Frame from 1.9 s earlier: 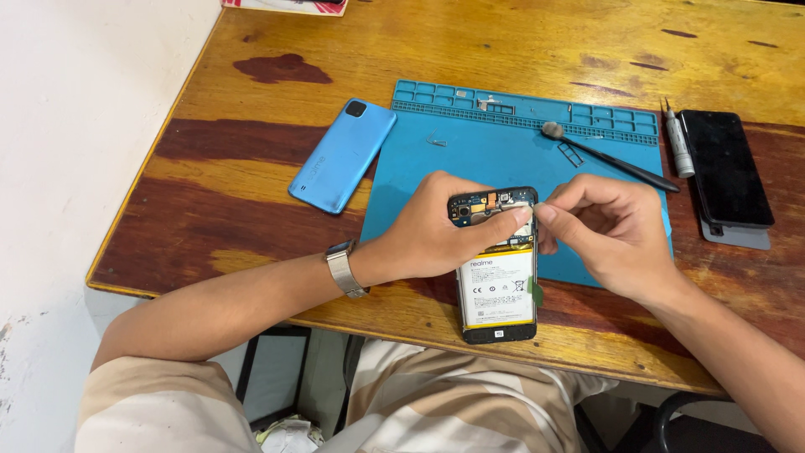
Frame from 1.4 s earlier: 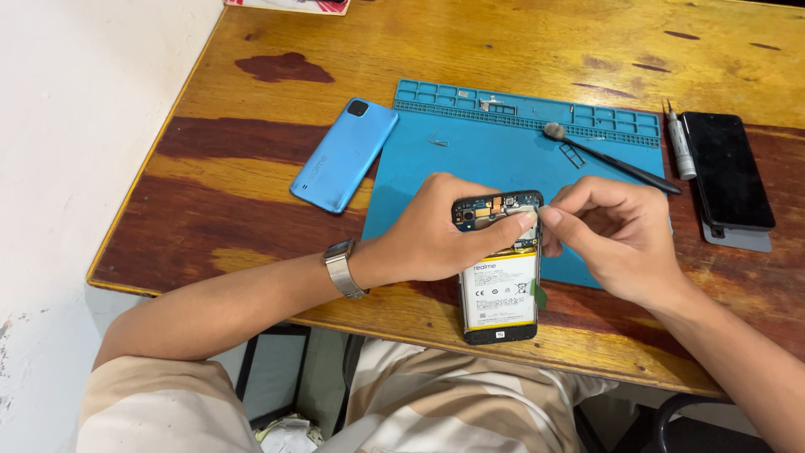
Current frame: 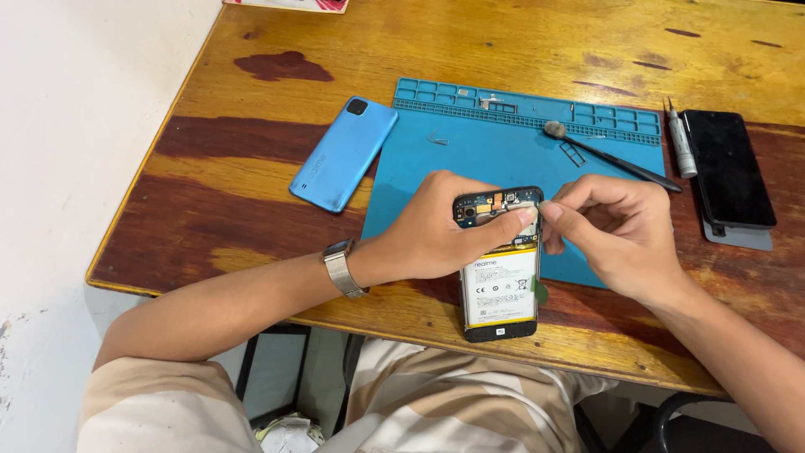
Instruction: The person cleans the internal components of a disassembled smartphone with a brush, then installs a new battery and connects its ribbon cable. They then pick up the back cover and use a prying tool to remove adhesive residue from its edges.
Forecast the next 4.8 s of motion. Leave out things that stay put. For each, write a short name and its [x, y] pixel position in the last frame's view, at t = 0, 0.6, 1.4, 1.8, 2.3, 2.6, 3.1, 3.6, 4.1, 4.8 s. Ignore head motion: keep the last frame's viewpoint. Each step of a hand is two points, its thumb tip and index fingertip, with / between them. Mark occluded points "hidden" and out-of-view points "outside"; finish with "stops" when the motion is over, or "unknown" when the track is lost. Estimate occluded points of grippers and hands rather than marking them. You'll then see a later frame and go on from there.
opened smartphone with exposed battery: [499, 264] [497, 264] [498, 265] [498, 265] [500, 267] [494, 239] [499, 189] [501, 199] [498, 202] [500, 215]
left hand: [526, 221]/[509, 234] [524, 221]/[508, 232] [525, 218]/[511, 232] [525, 218]/[510, 230] [524, 221]/[513, 234] [504, 177]/[505, 197] [466, 148]/[465, 139] [457, 222]/[470, 152] [451, 223]/[461, 189] [447, 223]/[450, 164]
right hand: [550, 213]/[549, 223] [547, 210]/[546, 223] [545, 207]/[545, 222] [545, 207]/[546, 223] [557, 194]/[547, 220] [537, 213]/[534, 182] [508, 244]/[535, 160] [513, 248]/[519, 171] [513, 246]/[517, 168] [681, 127]/[714, 118]

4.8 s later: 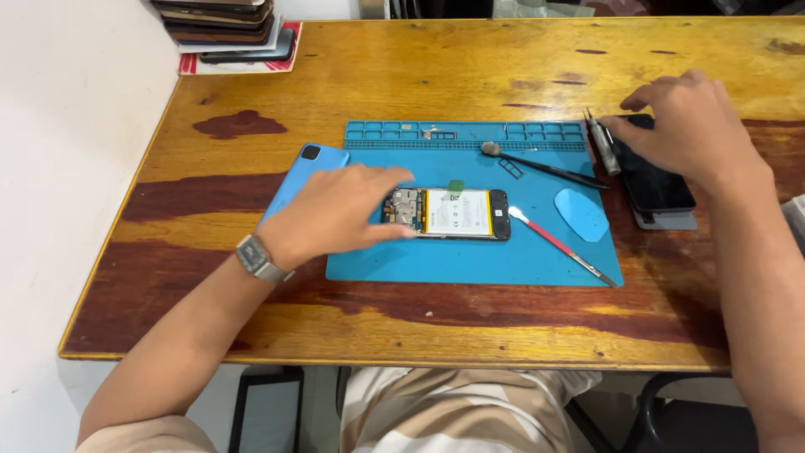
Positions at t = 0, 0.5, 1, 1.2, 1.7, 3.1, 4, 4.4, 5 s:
blue phone back cover: [302, 180] [305, 201] [324, 184] [329, 156] [381, 164] [421, 161] [425, 154] [450, 159] [457, 173]
black-handled brush: [543, 167] [543, 167] [543, 167] [543, 167] [543, 167] [543, 167] [489, 157] [469, 175] [473, 153]
left hand: [407, 235]/[403, 181] [340, 192]/[290, 175] [347, 168]/[316, 114] [325, 135]/[326, 71] [352, 192]/[354, 54] [398, 193]/[387, 149] [397, 185]/[388, 106] [421, 204]/[403, 122] [428, 214]/[417, 128]
right hand: [608, 120]/[635, 108] [587, 125]/[607, 120] [576, 139]/[588, 126] [554, 151]/[566, 136] [513, 210]/[509, 166] [577, 260]/[590, 247] [518, 171]/[513, 147] [505, 180]/[486, 157] [522, 162]/[506, 139]

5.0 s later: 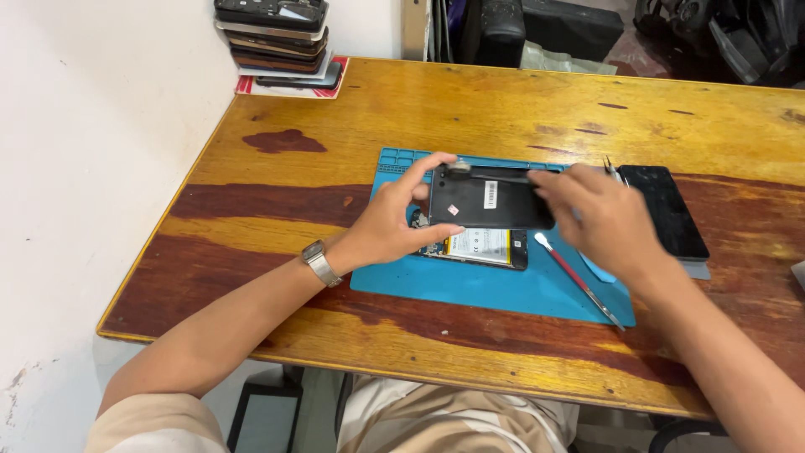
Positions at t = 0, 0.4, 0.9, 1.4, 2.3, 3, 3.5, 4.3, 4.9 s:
blue phone back cover: [492, 198] [463, 148] [482, 159] [499, 170] [459, 156] [474, 175] [468, 169] [441, 181] [448, 191]
black-handled brush: [516, 179] [579, 135] [522, 193] [512, 219] [556, 176] [552, 176] [551, 176] [540, 199] [551, 203]
left hand: [456, 234]/[454, 156] [433, 188]/[413, 123] [445, 212]/[427, 130] [457, 241]/[442, 152] [408, 149]/[430, 157] [433, 173]/[445, 168] [440, 194]/[444, 159] [397, 141]/[429, 149] [421, 168]/[424, 147]
right hand: [546, 196]/[533, 174] [602, 152]/[603, 140] [541, 205]/[552, 194] [520, 230]/[531, 220] [560, 187]/[589, 182] [553, 186]/[578, 200] [554, 188]/[570, 200] [547, 198]/[569, 201] [557, 194]/[586, 200]

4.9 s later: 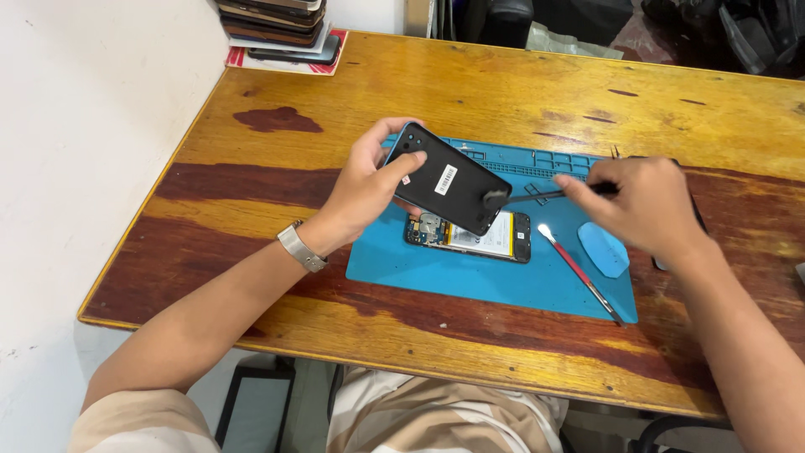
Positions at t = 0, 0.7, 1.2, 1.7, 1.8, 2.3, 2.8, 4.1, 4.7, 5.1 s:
blue phone back cover: [448, 179] [456, 187] [470, 185] [466, 180] [468, 182] [467, 181] [478, 199] [469, 232] [500, 236] [496, 223]
black-handled brush: [553, 194] [532, 217] [503, 234] [508, 229] [505, 230] [515, 229] [582, 187] [541, 197] stops
red-handled metal prying tool: [580, 273] [580, 273] [580, 273] [580, 273] [580, 273] [580, 273] [580, 273] [541, 239] [544, 214] [526, 230]
left hand: [420, 153]/[423, 131] [453, 189]/[454, 178] [459, 207]/[433, 217] [459, 203]/[433, 214] [459, 206]/[433, 217] [459, 205]/[434, 216] [467, 226]/[448, 225] [474, 281]/[496, 223] [483, 309]/[501, 232] [471, 301]/[506, 213]
right hand: [561, 185]/[590, 192] [539, 210]/[574, 214] [502, 231]/[538, 230] [508, 226]/[531, 220] [504, 228]/[531, 225] [516, 229]/[543, 227] [583, 179]/[607, 182] [548, 245]/[542, 237] [554, 221]/[535, 216] [550, 232]/[535, 227]

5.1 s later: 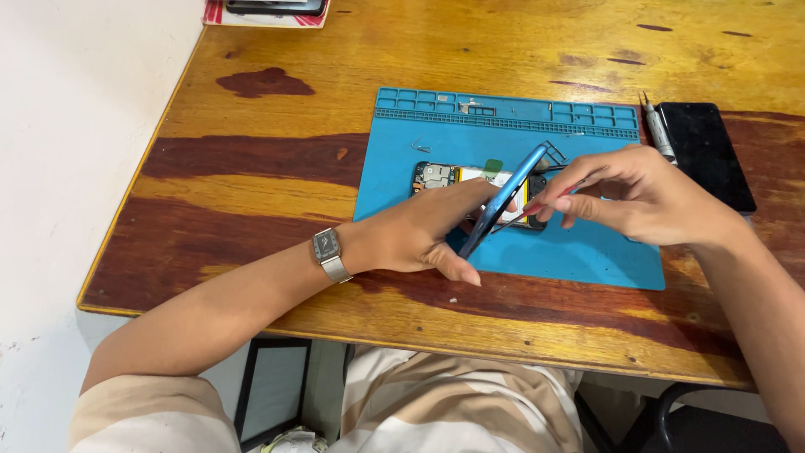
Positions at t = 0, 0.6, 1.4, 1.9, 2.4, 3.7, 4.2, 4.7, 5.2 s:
blue phone back cover: [502, 201] [504, 203] [500, 197] [505, 197] [505, 197] [491, 187] [493, 187] [487, 183] [484, 181]
red-handled metal prying tool: [536, 208] [532, 211] [534, 206] [531, 208] [529, 208] [530, 210] [538, 202] [541, 196] [545, 191]
left hand: [476, 290]/[513, 189] [474, 292]/[509, 197] [474, 281]/[506, 202] [476, 280]/[511, 196] [477, 282]/[513, 198] [473, 254]/[505, 194] [494, 259]/[494, 195] [494, 241]/[496, 185] [493, 232]/[492, 190]
right hand: [562, 207]/[545, 202] [561, 204]/[545, 203] [547, 199]/[534, 203] [554, 198]/[539, 201] [548, 198]/[536, 203] [545, 206]/[534, 206] [545, 210]/[542, 207] [545, 200]/[550, 197] [543, 197]/[540, 196]

